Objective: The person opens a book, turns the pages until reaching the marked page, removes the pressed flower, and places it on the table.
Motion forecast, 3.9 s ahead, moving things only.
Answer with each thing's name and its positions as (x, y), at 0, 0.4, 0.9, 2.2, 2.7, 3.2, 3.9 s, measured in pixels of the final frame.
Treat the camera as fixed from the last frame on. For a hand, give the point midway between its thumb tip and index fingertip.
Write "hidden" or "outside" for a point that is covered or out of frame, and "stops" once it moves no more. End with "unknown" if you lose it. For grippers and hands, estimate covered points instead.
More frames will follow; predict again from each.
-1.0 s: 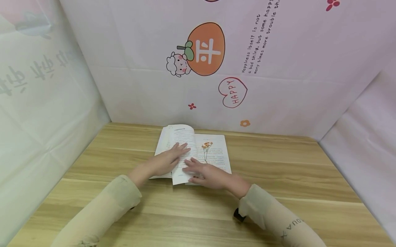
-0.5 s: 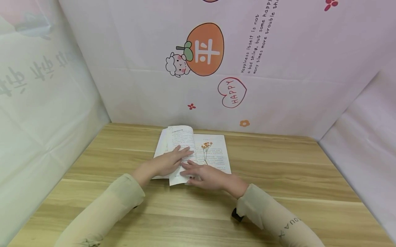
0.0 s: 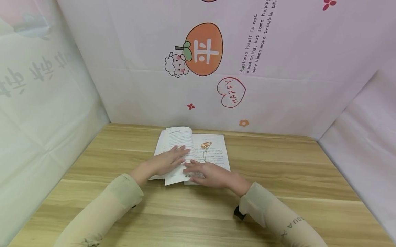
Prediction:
right hand: (190, 176) (193, 174) (198, 169) (210, 153) (209, 157) (209, 159) (214, 158)

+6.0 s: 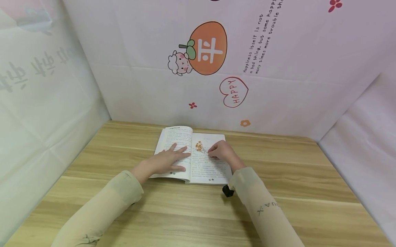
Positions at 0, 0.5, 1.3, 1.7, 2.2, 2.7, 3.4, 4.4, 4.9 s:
orange pressed flower: (200, 148) (202, 144) (214, 139) (221, 137) (232, 136) (244, 139) (252, 143) (255, 146) (255, 146)
right hand: (212, 154) (213, 151) (224, 147) (231, 145) (241, 145) (254, 147) (262, 150) stops

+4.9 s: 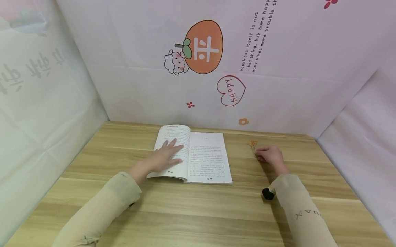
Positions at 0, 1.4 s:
left hand: (185, 153) (179, 124)
right hand: (260, 151) (258, 138)

